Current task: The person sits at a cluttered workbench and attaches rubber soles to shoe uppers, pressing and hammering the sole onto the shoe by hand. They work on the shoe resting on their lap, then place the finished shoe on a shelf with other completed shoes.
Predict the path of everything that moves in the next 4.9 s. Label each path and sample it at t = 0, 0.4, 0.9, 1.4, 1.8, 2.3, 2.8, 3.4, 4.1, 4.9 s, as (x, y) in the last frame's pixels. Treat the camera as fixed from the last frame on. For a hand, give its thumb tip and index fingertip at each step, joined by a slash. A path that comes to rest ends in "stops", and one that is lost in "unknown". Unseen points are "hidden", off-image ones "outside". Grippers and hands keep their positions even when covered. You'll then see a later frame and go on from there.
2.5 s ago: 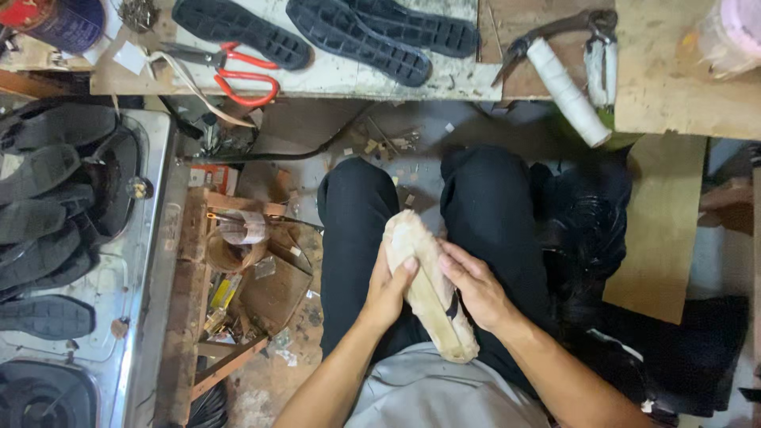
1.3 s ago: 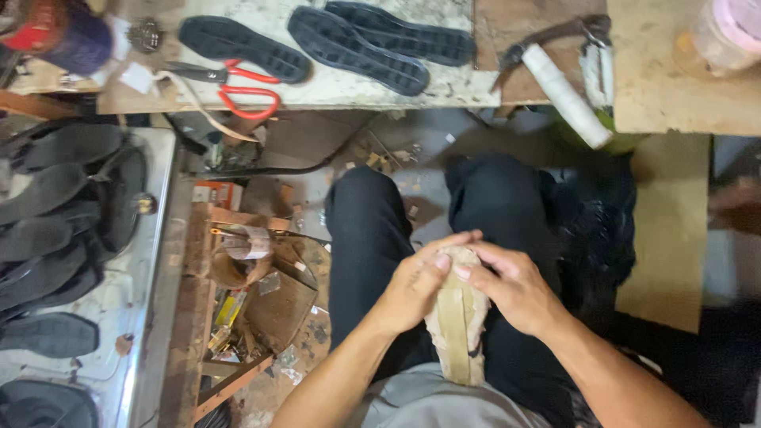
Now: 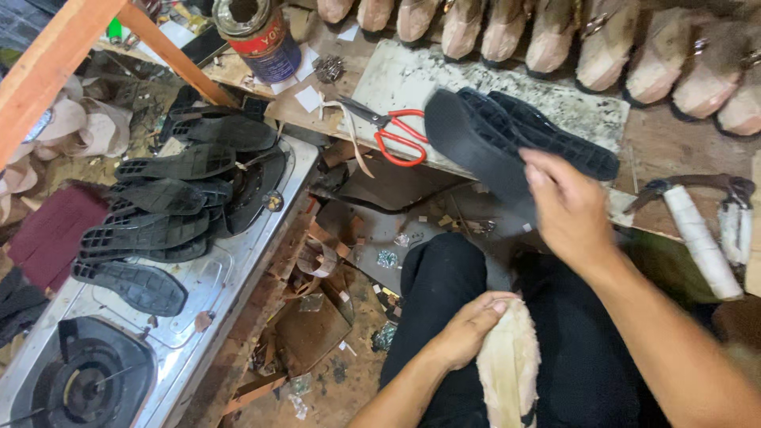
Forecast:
beige shoe with buckle strap: (509, 366) (522, 408) outside outside outside (577, 416) outside outside outside (555, 420)
black rubber sole: (485, 152) (598, 374) (605, 397) outside outside outside outside outside outside outside
left hand: (503, 304)/(520, 300) (502, 318)/(517, 322) (502, 355)/(541, 349) (515, 388)/(559, 362) outside/(572, 375) outside/(568, 386) outside/(563, 413) outside outside outside/(503, 414)
right hand: (535, 178)/(530, 161) outside/(659, 411) (608, 423)/(624, 392) outside outside outside outside outside outside outside

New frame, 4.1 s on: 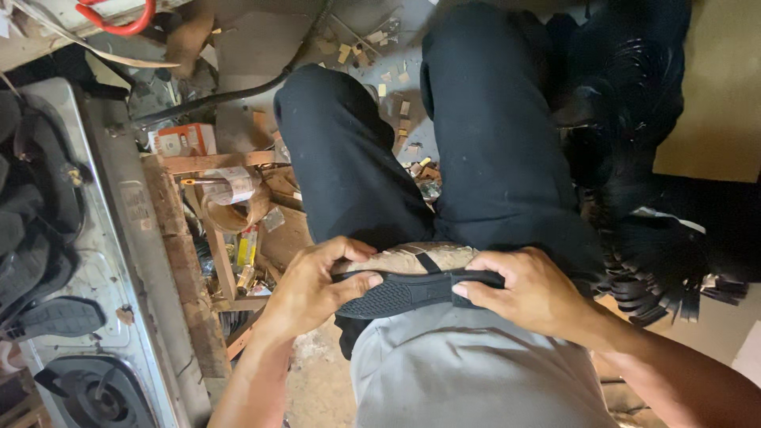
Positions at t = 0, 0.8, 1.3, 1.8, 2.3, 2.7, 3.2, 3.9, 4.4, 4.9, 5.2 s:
beige shoe with buckle strap: (410, 258) (412, 215) (406, 114) (400, 95) (404, 133) (372, 167) (370, 222) (375, 246) (371, 253) (368, 251) (380, 259)
black rubber sole: (414, 294) (418, 256) (419, 195) (413, 175) (417, 200) (403, 234) (398, 255) (361, 274) (369, 281) (367, 283) (390, 285)
left hand: (378, 280)/(368, 263) (379, 255)/(369, 236) (391, 179)/(371, 142) (397, 132)/(374, 115) (401, 173)/(391, 98) (383, 198)/(351, 159) (381, 254)/(363, 214) (354, 287)/(353, 246) (357, 289)/(349, 260) (347, 294)/(339, 269) (352, 310)/(341, 271)
right hand: (457, 289)/(470, 279) (465, 247)/(475, 185) (443, 165)/(445, 140) (435, 149)/(442, 125) (444, 181)/(453, 157) (418, 233)/(435, 203) (408, 256)/(425, 238) (389, 280)/(407, 265) (393, 279)/(415, 267) (395, 269)/(414, 259) (434, 284)/(439, 248)

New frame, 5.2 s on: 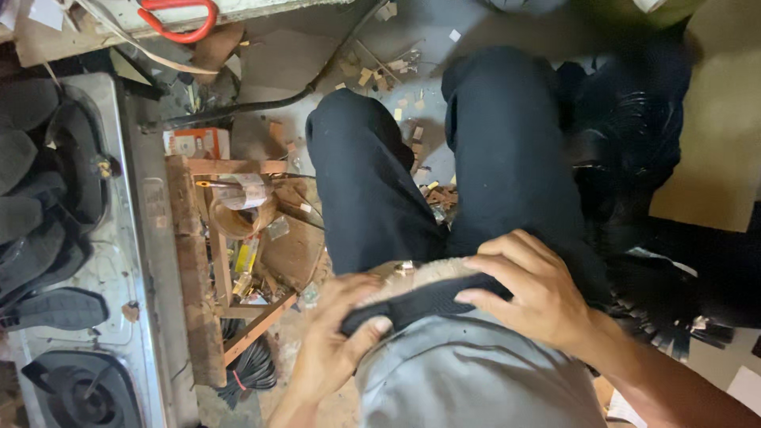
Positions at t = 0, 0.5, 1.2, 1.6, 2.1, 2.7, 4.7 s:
beige shoe with buckle strap: (414, 276) (419, 277) (437, 276) (444, 294) (449, 306) (431, 250) (452, 229)
black rubber sole: (422, 301) (428, 303) (449, 300) (446, 316) (456, 322) (444, 278) (423, 234)
left hand: (383, 322)/(375, 284) (407, 325)/(399, 262) (423, 313)/(426, 262) (431, 334)/(433, 278) (442, 339)/(449, 287) (420, 297)/(423, 247) outside
right hand: (464, 303)/(472, 269) (458, 304)/(470, 286) (477, 307)/(484, 262) (486, 308)/(496, 298) (471, 326)/(470, 299) (480, 278)/(474, 217) (465, 254)/(469, 212)

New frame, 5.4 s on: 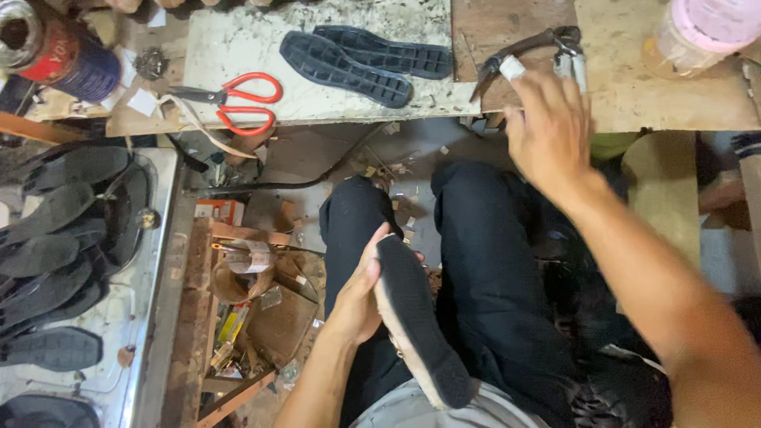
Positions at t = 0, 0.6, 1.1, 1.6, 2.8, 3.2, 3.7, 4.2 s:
beige shoe with buckle strap: (402, 333) (434, 338) (443, 314) (439, 317) (426, 264) (461, 319) (477, 373) (447, 315)
black rubber sole: (421, 321) (455, 328) (465, 305) (463, 309) (442, 255) (477, 320) (493, 372) (465, 303)
hammer with white wrapped handle: (523, 81) (514, 292) (493, 266) (507, 247) (493, 220) (560, 314) (587, 346) (531, 349)
left hand: (373, 260)/(390, 223) (413, 250)/(417, 240) (435, 241)/(434, 234) (437, 243)/(439, 235) (448, 288)/(446, 224) (478, 360)/(474, 283) (491, 413)/(498, 334) (471, 348)/(467, 266)
right hand: (513, 117)/(520, 88) (506, 308)/(494, 288) (486, 300)/(484, 290) (490, 284)/(481, 282) (490, 271)/(477, 257) (529, 350)/(514, 319) (539, 380)/(517, 343) (489, 342)/(488, 308)

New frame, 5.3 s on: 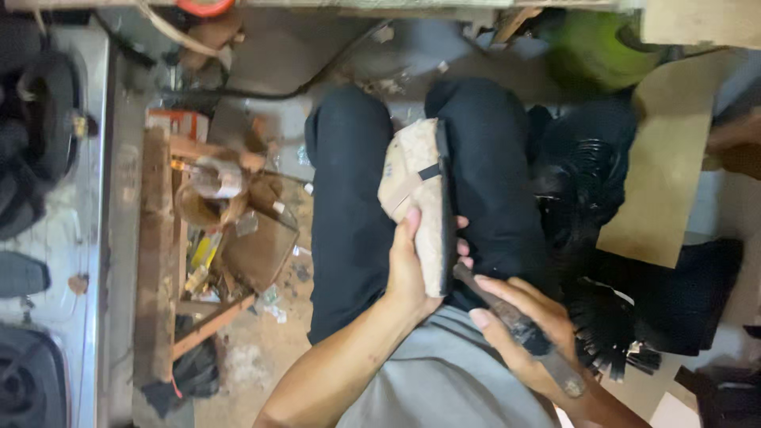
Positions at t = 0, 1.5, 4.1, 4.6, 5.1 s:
beige shoe with buckle strap: (419, 200) (424, 191) hidden hidden (419, 221)
black rubber sole: (447, 204) (453, 188) hidden hidden (452, 208)
hammer with white wrapped handle: (523, 331) (515, 230) hidden hidden hidden
right hand: (477, 322)/(480, 284) (482, 216)/(484, 208) unknown

